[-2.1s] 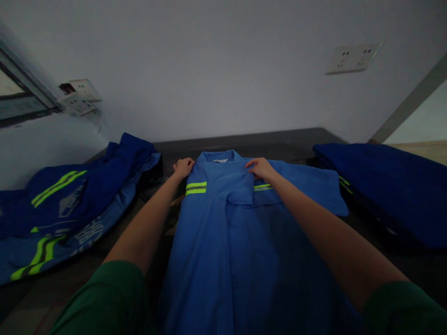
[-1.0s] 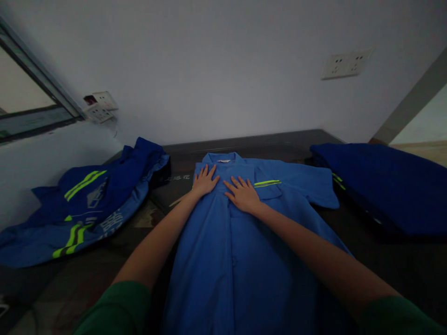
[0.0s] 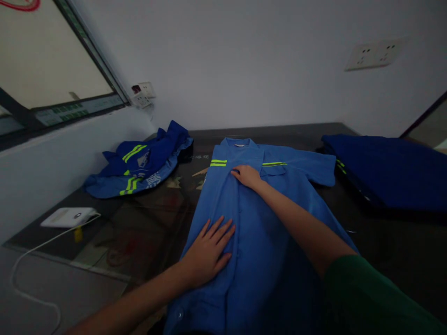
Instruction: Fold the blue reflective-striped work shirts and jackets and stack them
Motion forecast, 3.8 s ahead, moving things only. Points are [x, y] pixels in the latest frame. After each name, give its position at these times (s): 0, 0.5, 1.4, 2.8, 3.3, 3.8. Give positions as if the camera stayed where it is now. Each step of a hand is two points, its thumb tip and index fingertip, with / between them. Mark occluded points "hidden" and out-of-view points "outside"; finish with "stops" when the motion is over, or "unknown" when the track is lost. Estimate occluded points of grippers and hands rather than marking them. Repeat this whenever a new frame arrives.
light blue reflective-striped work shirt: [253, 221] [253, 223] [256, 215] [259, 197] [259, 194] [254, 206]
left hand: [227, 253]/[237, 229] [215, 327]/[233, 303] [222, 292]/[230, 256] unknown
right hand: [232, 173]/[233, 170] [235, 175]/[234, 169] [210, 181]/[212, 170] [208, 153]/[214, 147] [207, 148]/[210, 142] [248, 180]/[241, 182]

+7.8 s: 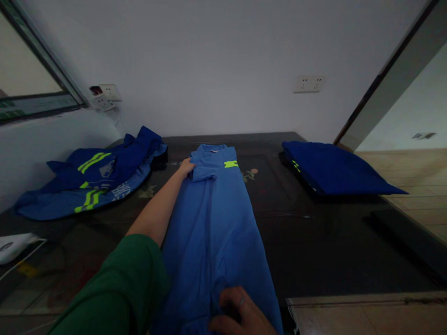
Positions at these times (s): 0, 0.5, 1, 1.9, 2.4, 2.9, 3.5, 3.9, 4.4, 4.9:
light blue reflective-striped work shirt: [215, 223] [214, 219] [213, 216] [216, 204] [216, 202] [216, 203] [215, 202] [215, 204] [211, 211] [213, 216]
left hand: [196, 166]/[198, 161] [193, 163]/[194, 157] [198, 164]/[195, 158] [197, 161]/[201, 158] [202, 162]/[200, 158] [204, 161]/[204, 157] [208, 164]/[208, 158] [208, 164]/[208, 158] [218, 179]/[222, 174] [218, 186]/[223, 179]

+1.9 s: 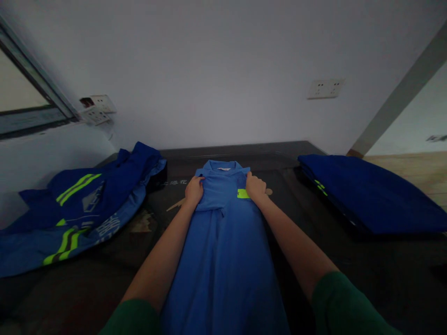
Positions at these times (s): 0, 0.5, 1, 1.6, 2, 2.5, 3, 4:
light blue reflective-striped work shirt: [225, 237] [224, 233] [225, 236] [224, 236] [225, 240] [222, 256] [223, 263] [223, 292]
left hand: [201, 183]/[205, 178] [206, 184]/[203, 178] [209, 183]/[208, 176] [213, 186]/[213, 178] [213, 186]/[213, 178] [227, 209]/[231, 200] [228, 220]/[234, 209] outside
right hand: [251, 178]/[248, 176] [242, 172]/[245, 172] [239, 172]/[238, 169] [225, 183]/[226, 175] [215, 208]/[215, 197] [212, 246]/[208, 233] [239, 233]/[238, 214] outside

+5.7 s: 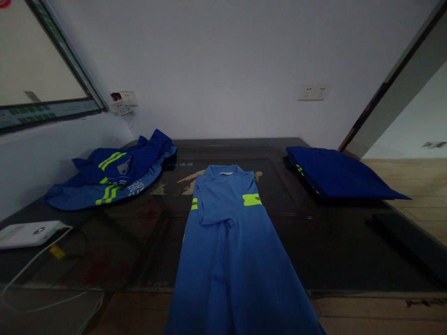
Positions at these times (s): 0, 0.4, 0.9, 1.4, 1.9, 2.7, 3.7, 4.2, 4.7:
light blue reflective-striped work shirt: hidden [243, 243] [230, 201] [228, 209] [227, 205] [227, 198] [229, 202] [232, 208] [231, 212]

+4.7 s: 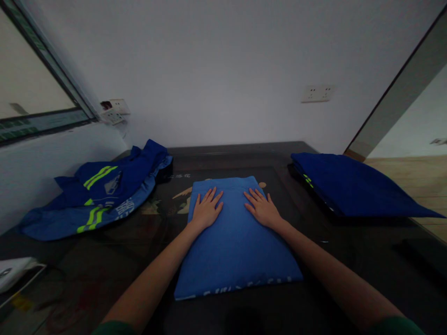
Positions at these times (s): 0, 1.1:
left hand: [222, 203]/[222, 192] [231, 264]/[240, 240]
right hand: [246, 203]/[245, 193] [250, 255]/[239, 235]

